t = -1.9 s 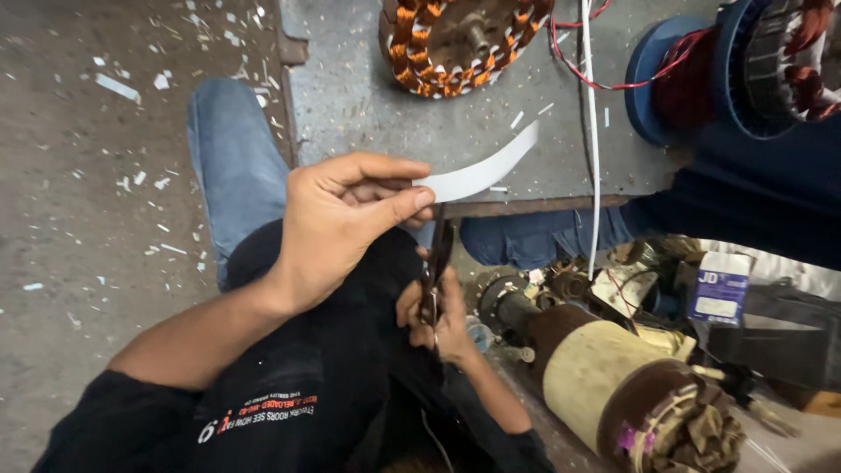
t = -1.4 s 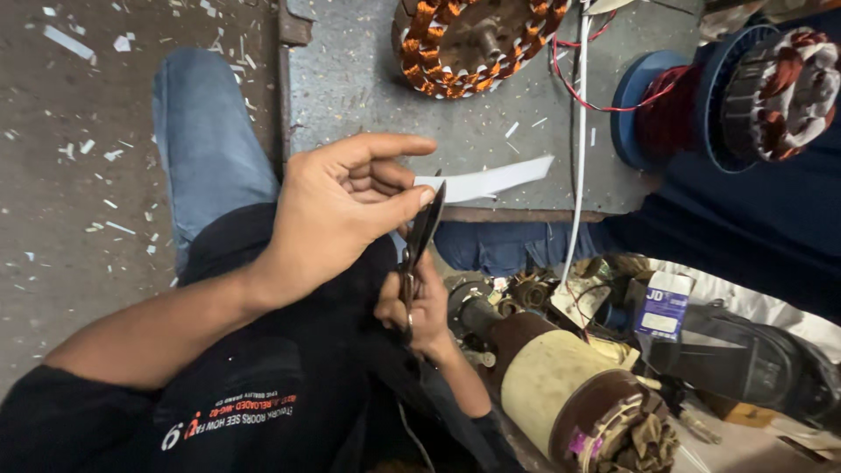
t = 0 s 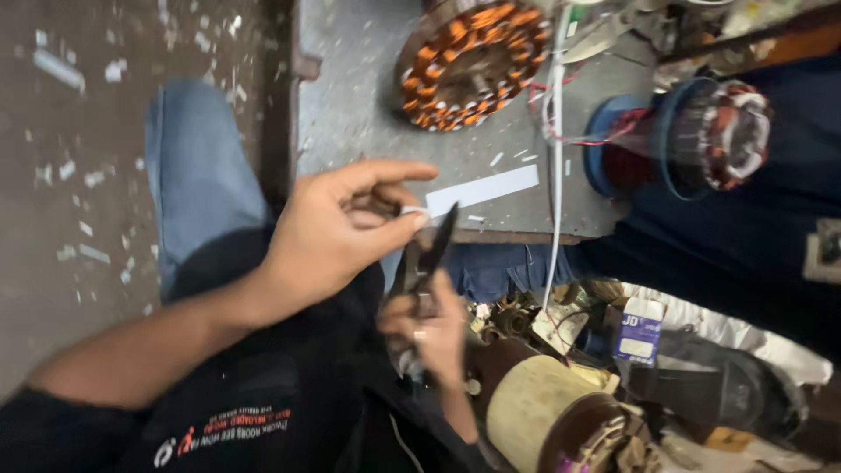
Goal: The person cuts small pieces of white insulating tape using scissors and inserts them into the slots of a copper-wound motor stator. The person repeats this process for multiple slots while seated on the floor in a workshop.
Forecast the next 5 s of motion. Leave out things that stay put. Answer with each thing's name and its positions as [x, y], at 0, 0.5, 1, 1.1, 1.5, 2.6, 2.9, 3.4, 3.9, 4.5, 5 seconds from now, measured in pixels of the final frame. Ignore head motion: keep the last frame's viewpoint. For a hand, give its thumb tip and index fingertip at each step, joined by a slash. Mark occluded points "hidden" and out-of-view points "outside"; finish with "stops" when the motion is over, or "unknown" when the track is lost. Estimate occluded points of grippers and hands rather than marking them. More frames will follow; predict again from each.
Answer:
copper-wound stator with shaft: [470, 66] [470, 66] [470, 66] [470, 66] [519, 23] [437, 135] [422, 174] [418, 196] [420, 199] [422, 203] [424, 207]
large dark metal scissors: [424, 279] [574, 166] stops
small white insulation piece: [414, 212] [459, 213] [505, 238] [522, 241] [541, 236] [520, 253] [505, 229] [490, 236] [491, 233] [493, 237] [511, 239]
left hand: [417, 219]/[431, 173] [445, 214]/[462, 199] [495, 232]/[505, 225] [512, 251]/[522, 240] [590, 3]/outside [467, 169]/[492, 110] [454, 201]/[484, 150] [457, 241]/[486, 185] [460, 235]/[488, 190] [466, 237]/[496, 189] [468, 241]/[500, 190]
right hand: [387, 313]/[406, 272] [527, 213]/[586, 147] [493, 257]/[525, 238] [515, 243]/[530, 237] [549, 238]/[564, 233] [526, 256]/[557, 252] [493, 225]/[517, 241] [493, 234]/[506, 241] [486, 237]/[497, 238] [486, 256]/[496, 244] [507, 256]/[509, 233]

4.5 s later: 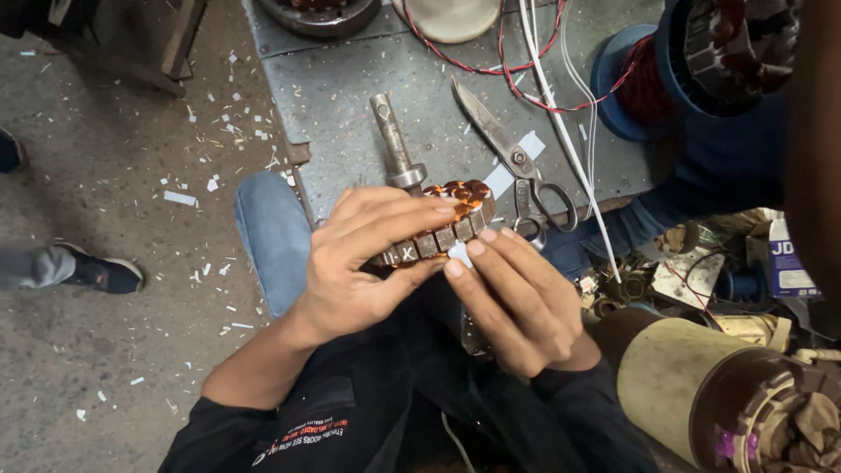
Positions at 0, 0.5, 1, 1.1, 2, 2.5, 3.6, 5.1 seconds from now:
copper-wound stator with shaft: [428, 230] [436, 231] [439, 232] [438, 229] [427, 251] [423, 227] [413, 166] [415, 108]
large dark metal scissors: [519, 160] [519, 160] [519, 160] [519, 160] [519, 160] [519, 160] hidden [538, 295]
long white insulating strip: [507, 172] [507, 172] [507, 172] [507, 172] [507, 172] [507, 172] [507, 172] [495, 157]
small white insulation piece: [459, 254] [466, 253] [468, 250] [466, 245] [445, 276] [460, 233] hidden hidden
left hand: [440, 259]/[440, 212] [444, 262]/[446, 210] [449, 263]/[448, 211] [447, 261]/[448, 212] [452, 297]/[434, 251] [429, 254]/[383, 163] [428, 146]/[427, 100] [413, 206]/[407, 179]
right hand: [464, 272]/[454, 262] [471, 269]/[459, 250] [484, 272]/[466, 252] [489, 274]/[469, 253] [439, 292]/[459, 235] [463, 257]/[480, 196] [467, 184]/[471, 149] [557, 296]/[513, 269]

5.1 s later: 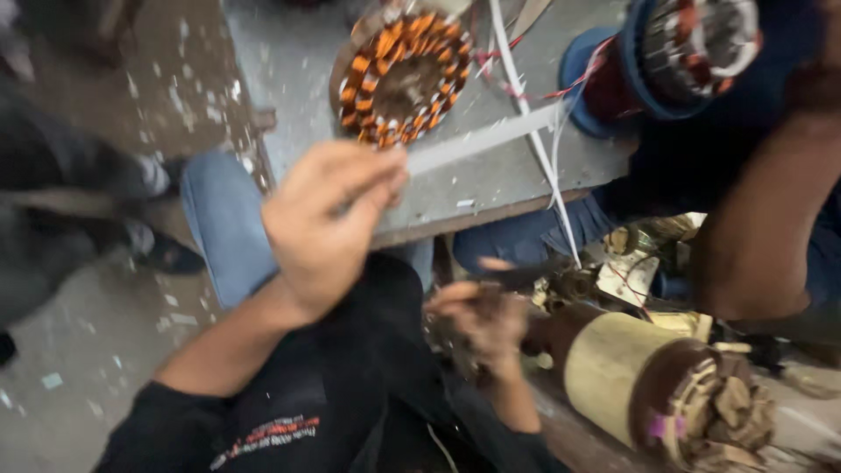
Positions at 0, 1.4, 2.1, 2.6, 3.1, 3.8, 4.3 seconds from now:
copper-wound stator with shaft: [402, 79] [402, 79] [402, 79] [402, 79] [402, 79] [411, 78] [404, 123]
large dark metal scissors: [506, 282] [422, 281] [416, 281] [521, 195] [496, 155] stops
long white insulating strip: [480, 139] [472, 165] stops
small white insulation piece: hidden [391, 198] [391, 207] [422, 230] [468, 242] [514, 237] [501, 235]
left hand: [395, 182]/[392, 152] [387, 207]/[391, 159] [392, 216]/[389, 164] [410, 236]/[423, 216] [448, 248]/[460, 219] [419, 64]/[403, 6] [409, 135]/[391, 61]
right hand: [525, 284]/[482, 256] [387, 321]/[416, 249] [377, 312]/[410, 244] [475, 217]/[535, 159] [480, 254]/[497, 218] [521, 241]/[531, 232] [507, 239]/[518, 229]

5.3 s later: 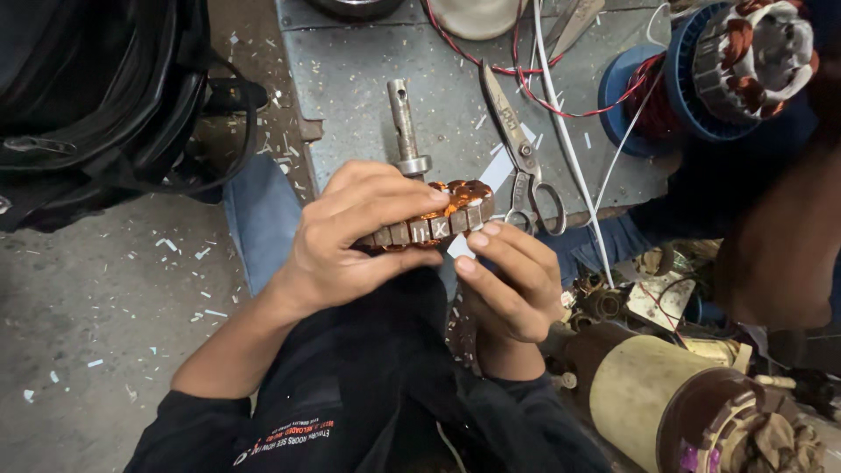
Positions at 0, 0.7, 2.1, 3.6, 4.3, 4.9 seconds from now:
copper-wound stator with shaft: [424, 219] [427, 219] [429, 221] [425, 238] [441, 202] [436, 198]
small white insulation piece: [460, 247] [458, 247] [463, 242] [449, 256] [483, 202] hidden
left hand: [436, 260]/[435, 199] [439, 253]/[447, 208] [445, 261]/[450, 208] [455, 283]/[441, 220] [416, 230]/[424, 219] [403, 229]/[428, 211]
right hand: [450, 250]/[462, 257] [460, 259]/[452, 253] [471, 267]/[456, 247] [447, 274]/[468, 219] [472, 224]/[506, 208] [470, 208]/[474, 207]

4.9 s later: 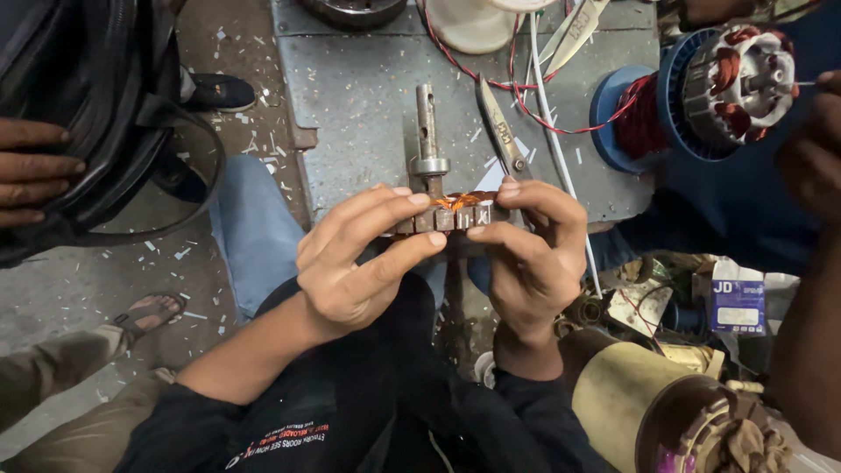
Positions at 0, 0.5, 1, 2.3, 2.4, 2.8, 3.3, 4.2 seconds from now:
copper-wound stator with shaft: [442, 214] [444, 213] [446, 188] [437, 96] [431, 98] [429, 107] stops
large dark metal scissors: [511, 158] [511, 158] [511, 158] [541, 180] [545, 188] [589, 187] [607, 188] [453, 296]
left hand: [410, 245]/[437, 228] [416, 244]/[444, 227] [423, 222]/[445, 200] [423, 124]/[420, 43] [419, 124]/[413, 38] [451, 234]/[443, 207] [445, 251]/[463, 210] [422, 209]/[424, 178]
right hand: [475, 225]/[481, 225] [464, 224]/[472, 226] [481, 197]/[471, 195] [543, 236]/[582, 172] [550, 238]/[585, 183] [569, 258]/[604, 220] [561, 257]/[611, 220] [432, 309]/[440, 272]

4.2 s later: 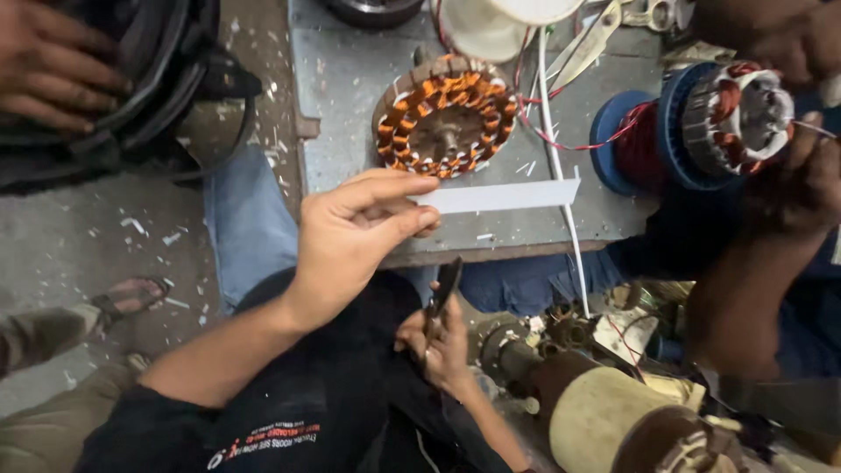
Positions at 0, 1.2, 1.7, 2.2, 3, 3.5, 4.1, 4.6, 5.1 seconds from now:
copper-wound stator with shaft: [444, 118] [444, 118] [444, 118] [444, 118] [444, 118] [444, 118] [444, 118] [452, 112] [442, 136]
large dark metal scissors: [438, 309] [423, 300] [423, 302] [418, 305] [478, 280] [551, 183] [528, 202] stops
long white insulating strip: [497, 197] [451, 200] stops
small white insulation piece: hidden [435, 224] [430, 223] [424, 229] [422, 227] [451, 219] [507, 258] [525, 271] [510, 283]
left hand: [421, 216]/[427, 186] [430, 234]/[436, 208] [418, 229]/[427, 205] [423, 236]/[422, 193] [419, 236]/[422, 203] [443, 223]/[456, 205] [487, 277]/[500, 244] [464, 94]/[450, 42] [452, 140]/[451, 91]
right hand: [415, 320]/[425, 285] [396, 343]/[417, 275] [400, 345]/[426, 275] [385, 345]/[415, 273] [466, 309]/[467, 286] [525, 219]/[573, 152] [519, 256]/[524, 252] [537, 268]/[545, 260] [514, 286]/[533, 275]

